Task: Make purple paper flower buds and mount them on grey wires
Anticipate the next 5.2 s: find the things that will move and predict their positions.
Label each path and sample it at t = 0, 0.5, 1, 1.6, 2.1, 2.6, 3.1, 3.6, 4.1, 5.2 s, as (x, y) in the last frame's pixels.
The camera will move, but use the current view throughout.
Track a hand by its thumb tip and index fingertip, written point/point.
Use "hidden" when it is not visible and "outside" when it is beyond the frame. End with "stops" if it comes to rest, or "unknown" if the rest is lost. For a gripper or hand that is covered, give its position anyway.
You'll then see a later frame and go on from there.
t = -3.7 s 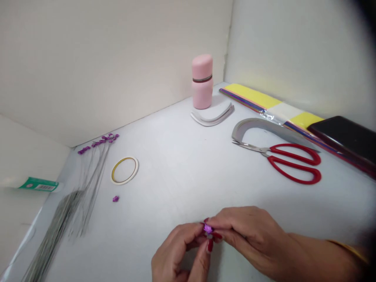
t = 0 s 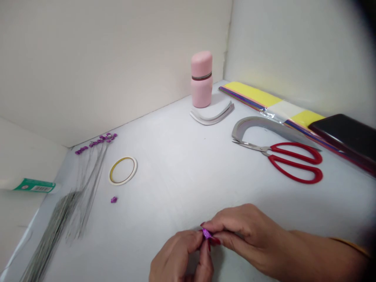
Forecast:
small purple paper star bud: (207, 233) (208, 234) (208, 234) (207, 229) (207, 232) (208, 242) (207, 237) (207, 229) (206, 235) (208, 234)
right hand: (215, 233)/(204, 240) (219, 235)/(209, 242) (221, 236)/(207, 239) (217, 228)/(204, 230) (219, 230)/(207, 235) (230, 242)/(206, 248) (219, 235)/(201, 235) (216, 226)/(206, 228) (222, 234)/(207, 240) (232, 232)/(213, 243)

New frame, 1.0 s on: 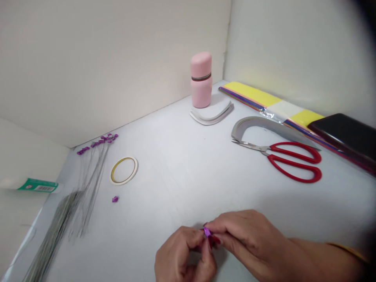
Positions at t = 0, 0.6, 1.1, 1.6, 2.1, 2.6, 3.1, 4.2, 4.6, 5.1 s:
small purple paper star bud: (207, 233) (206, 228) (206, 231) (208, 240) (206, 235) (206, 228) (205, 233) (207, 232) (207, 231) (206, 227)
left hand: (200, 236)/(207, 244) (202, 234)/(204, 227) (201, 239)/(207, 239) unknown
right hand: (220, 234)/(206, 237) (216, 226)/(203, 228) (218, 229)/(206, 233) (229, 240)/(205, 246) (218, 233)/(200, 233) (215, 225)/(205, 227) (221, 232)/(206, 239) (230, 230)/(212, 242) (216, 226)/(203, 233) (219, 225)/(205, 229)

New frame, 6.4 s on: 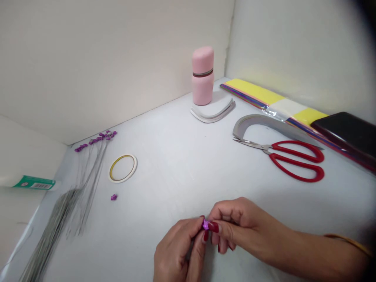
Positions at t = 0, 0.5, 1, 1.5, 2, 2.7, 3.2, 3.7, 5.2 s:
small purple paper star bud: (206, 225) (206, 225) (205, 233) (207, 230) (206, 229) (207, 233) (205, 230) (207, 225) (203, 222)
left hand: (202, 234)/(209, 223) (201, 234)/(206, 228) (201, 237)/(206, 242) (201, 237)/(206, 233) (200, 239)/(209, 234) (200, 238)/(210, 237) (200, 236)/(209, 235) (204, 237)/(209, 230) (202, 234)/(206, 226)
right hand: (209, 226)/(211, 238) (215, 226)/(204, 231) (214, 232)/(206, 240) (214, 229)/(209, 233) (217, 229)/(207, 233) (220, 231)/(209, 239) (217, 228)/(202, 226) (217, 223)/(207, 227) (212, 226)/(207, 231)

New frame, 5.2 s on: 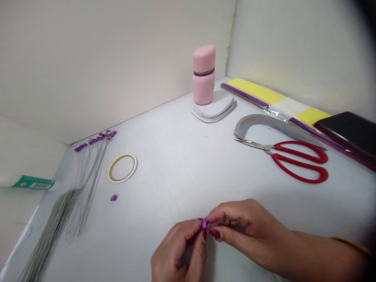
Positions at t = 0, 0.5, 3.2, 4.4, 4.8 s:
small purple paper star bud: (204, 224) (207, 225) (208, 229) (212, 239) (212, 235)
left hand: (203, 236)/(207, 228) (203, 236)/(207, 227) (203, 235)/(211, 243) (210, 244)/(219, 236) (209, 238)/(214, 223)
right hand: (214, 228)/(208, 233) (218, 224)/(208, 230) (231, 232)/(213, 236) (216, 233)/(214, 252) (216, 232)/(212, 250)

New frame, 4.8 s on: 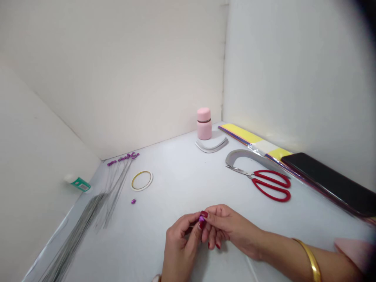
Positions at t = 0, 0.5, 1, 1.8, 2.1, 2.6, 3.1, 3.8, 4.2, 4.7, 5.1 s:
right hand: (203, 210)/(202, 230) (203, 210)/(202, 234) (202, 213)/(203, 230) (208, 222)/(204, 231) (203, 216)/(202, 227) (201, 210)/(206, 223) (201, 213)/(205, 225) (209, 220)/(203, 229) (204, 215)/(200, 223) (205, 218)/(198, 222) (205, 219)/(197, 224)

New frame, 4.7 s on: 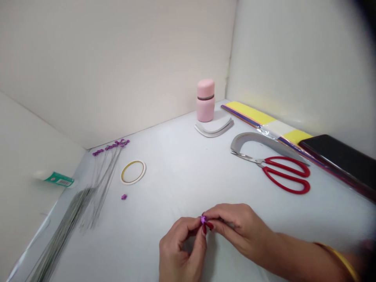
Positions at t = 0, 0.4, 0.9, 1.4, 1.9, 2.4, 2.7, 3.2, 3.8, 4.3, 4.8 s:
small purple paper star bud: (203, 219) (204, 220) (205, 222) (199, 219) (207, 229) (205, 222) (204, 218) (207, 225) (196, 224) (188, 204) hidden
left hand: (203, 229)/(207, 224) (202, 229)/(207, 225) (201, 229)/(208, 232) (202, 224)/(202, 221) (204, 235)/(209, 235) (202, 227)/(207, 219) (200, 225)/(202, 213) (201, 230)/(210, 227) (196, 225)/(201, 221) (182, 208)/(192, 206) (90, 229)/(96, 218)
right hand: (209, 221)/(201, 224) (209, 222)/(199, 226) (211, 225)/(203, 231) (207, 226)/(196, 220) (208, 239)/(202, 235) (207, 225)/(202, 230) (209, 217)/(203, 227) (211, 220)/(208, 233) (198, 221)/(201, 235) (184, 203)/(192, 217) unknown

